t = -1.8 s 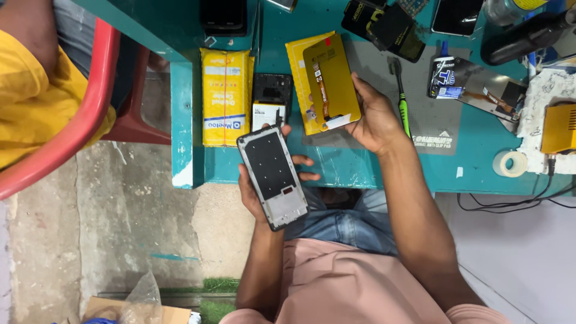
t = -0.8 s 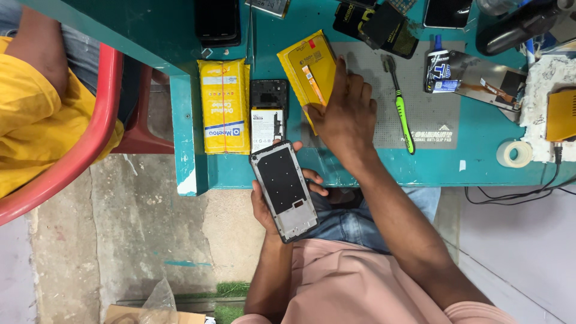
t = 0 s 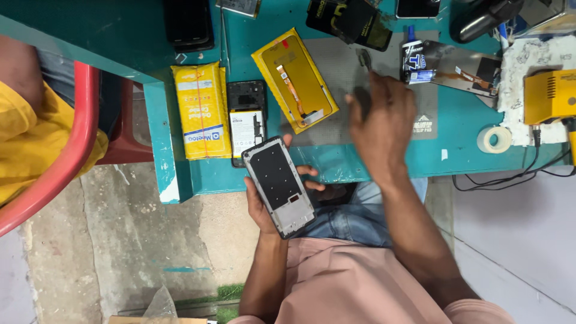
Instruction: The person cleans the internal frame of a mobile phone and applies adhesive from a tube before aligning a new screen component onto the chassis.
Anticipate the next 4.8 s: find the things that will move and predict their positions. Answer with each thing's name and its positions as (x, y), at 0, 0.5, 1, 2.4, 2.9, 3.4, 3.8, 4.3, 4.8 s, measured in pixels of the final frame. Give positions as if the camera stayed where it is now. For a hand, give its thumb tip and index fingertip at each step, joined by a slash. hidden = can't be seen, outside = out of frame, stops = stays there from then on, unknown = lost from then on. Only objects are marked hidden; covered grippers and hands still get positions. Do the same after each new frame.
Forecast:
grey and black phone frame: (278, 186) (306, 155) (334, 127) (337, 135) (339, 137) (341, 140) (337, 149) (328, 145) (351, 149)
green and black toothbrush: (367, 68) (399, 121) (425, 186) (409, 178) (379, 167) (384, 151) (387, 179) (342, 178) (363, 176)
left hand: (242, 178)/(271, 138) (269, 145)/(299, 108) (291, 133)/(359, 95) (306, 133)/(345, 86) (299, 118)/(350, 91) (299, 123)/(348, 99) (293, 133)/(345, 99) (287, 154)/(339, 103) (309, 142)/(366, 99)
right hand: (351, 100)/(372, 73) (394, 125)/(400, 113) (401, 193)/(407, 186) (389, 187)/(377, 181) (364, 170)/(342, 166) (368, 157)/(355, 152) (364, 186)/(353, 177) (329, 174)/(332, 160) (349, 171)/(349, 156)

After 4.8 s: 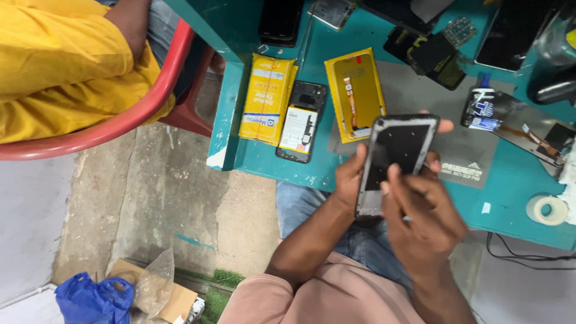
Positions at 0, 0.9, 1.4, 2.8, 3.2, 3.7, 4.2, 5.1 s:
grey and black phone frame: (394, 162) (394, 153) (390, 163) (391, 172) (376, 164) (377, 164) (374, 161) (369, 160)
green and black toothbrush: (400, 187) (408, 184) (461, 178) (486, 132) (494, 153) (479, 156) (473, 169) (440, 178)
left hand: (357, 144)/(420, 121) (363, 132)/(419, 113) (362, 139)/(410, 119) (364, 143)/(419, 142) (346, 139)/(393, 117) (349, 140)/(396, 116) (348, 138)/(393, 114) (347, 140)/(383, 110)
right hand: (387, 181)/(392, 165) (387, 183)/(397, 162) (429, 171)/(428, 157) (468, 138)/(447, 117) (468, 156)/(468, 138) (460, 165)/(447, 146) (454, 174)/(434, 157) (429, 188)/(402, 176)

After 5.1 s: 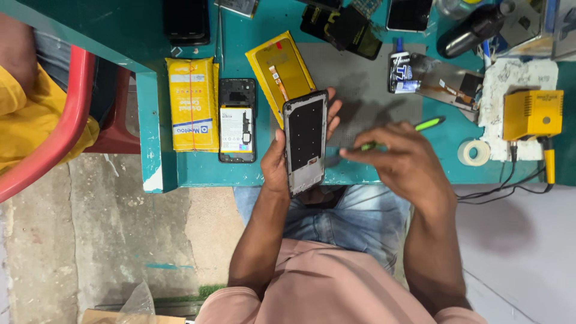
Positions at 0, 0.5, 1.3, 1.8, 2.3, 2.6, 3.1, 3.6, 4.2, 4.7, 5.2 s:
grey and black phone frame: (305, 142) (301, 137) (294, 133) (297, 132) (299, 137) (302, 140) (304, 143) (307, 141) (310, 142) stops
green and black toothbrush: (378, 144) (379, 144) (356, 175) (363, 172) (403, 151) (386, 121) (393, 131) (378, 176) (370, 163) (350, 166) (347, 164)
left hand: (276, 128)/(309, 86) (269, 124)/(302, 84) (258, 118)/(294, 77) (261, 119)/(296, 77) (263, 119)/(298, 84) (265, 118)/(304, 87) (271, 122)/(307, 93) (276, 122)/(311, 96) (283, 124)/(314, 101) (284, 121)/(317, 100) (287, 121)/(322, 105)
right hand: (372, 156)/(342, 151) (368, 160)/(345, 152) (356, 187)/(327, 180) (355, 182)/(330, 171) (384, 139)/(391, 125) (377, 131)/(393, 111) (393, 135)/(392, 120) (359, 181)/(357, 167) (360, 165)/(352, 160) (341, 170)/(329, 164) (333, 172)/(324, 169)

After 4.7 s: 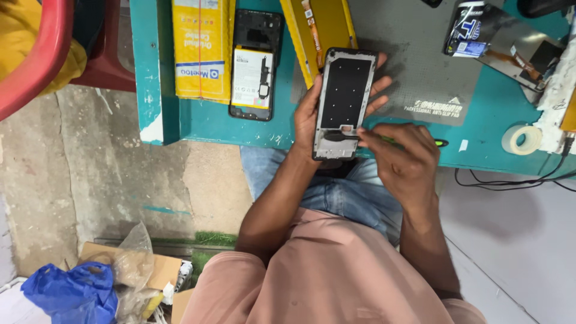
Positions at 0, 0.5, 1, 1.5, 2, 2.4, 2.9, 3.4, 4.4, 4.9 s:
grey and black phone frame: (344, 103) (345, 105) (346, 109) (347, 111) (349, 114) (346, 112) (347, 112) (348, 110) (345, 107) (359, 82)
green and black toothbrush: (385, 140) (383, 138) (379, 138) (416, 87) (431, 78) (443, 75) (445, 90) (443, 102) (423, 139) (408, 137)
left hand: (315, 75)/(359, 54) (318, 75)/(363, 61) (319, 77)/(365, 57) (322, 84)/(365, 73) (321, 83)/(366, 70) (319, 82)/(361, 68) (320, 81)/(361, 60) (318, 78)/(361, 56) (317, 75)/(361, 51) (331, 44)/(377, 15)
right hand: (372, 142)/(362, 134) (364, 144)/(355, 141) (367, 142)/(352, 134) (392, 91)/(384, 74) (409, 79)/(408, 60) (417, 78)/(418, 62) (420, 91)/(414, 81) (415, 109)/(409, 95) (401, 151)/(389, 138) (389, 145)/(380, 132)

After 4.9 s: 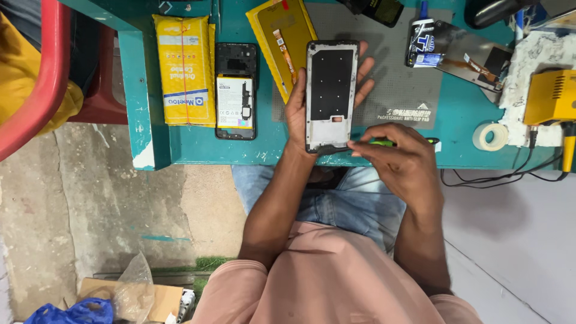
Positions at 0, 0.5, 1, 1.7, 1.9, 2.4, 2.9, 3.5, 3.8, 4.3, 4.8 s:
green and black toothbrush: (380, 143) (386, 135) (385, 124) (367, 140) (376, 129) (377, 108) (375, 102) (379, 103) (387, 104) (383, 102) (447, 115)
right hand: (365, 151)/(354, 140) (364, 144)/(354, 136) (368, 130)/(357, 120) (348, 150)/(339, 144) (352, 135)/(342, 129) (356, 115)/(348, 102) (362, 107)/(348, 95) (364, 111)/(353, 95) (364, 111)/(357, 95) (361, 110)/(352, 98) (422, 101)/(435, 88)

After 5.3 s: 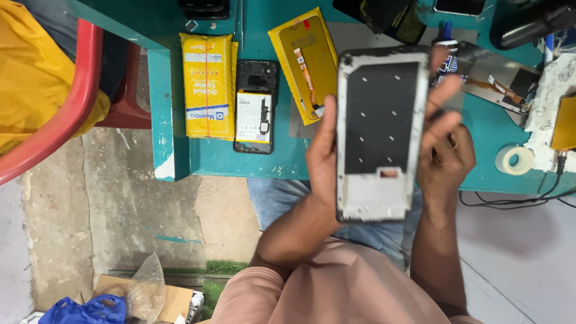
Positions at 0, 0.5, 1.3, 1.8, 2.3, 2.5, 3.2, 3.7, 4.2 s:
grey and black phone frame: (380, 135) (390, 218) (385, 196) (387, 204) (381, 214) (386, 214) (395, 210) (397, 197) (374, 162)
green and black toothbrush: (450, 130) (432, 122) (422, 125) (423, 129) (424, 128) (424, 129) (424, 125) (434, 118) (416, 103)
left hand: (330, 106)/(395, 85) (336, 194)/(405, 183) (348, 161)/(419, 146) (346, 171)/(425, 155) (339, 186)/(404, 176) (343, 188)/(420, 174) (362, 184)/(425, 184) (378, 162)/(435, 165) (330, 120)/(401, 97)
right hand: (425, 127)/(428, 121) (446, 124)/(469, 109) (418, 133)/(419, 116) (418, 127)/(420, 113) (413, 124)/(419, 112) (411, 124)/(418, 114) (416, 125)/(424, 114) (430, 121)/(436, 113) (424, 126)/(431, 114)

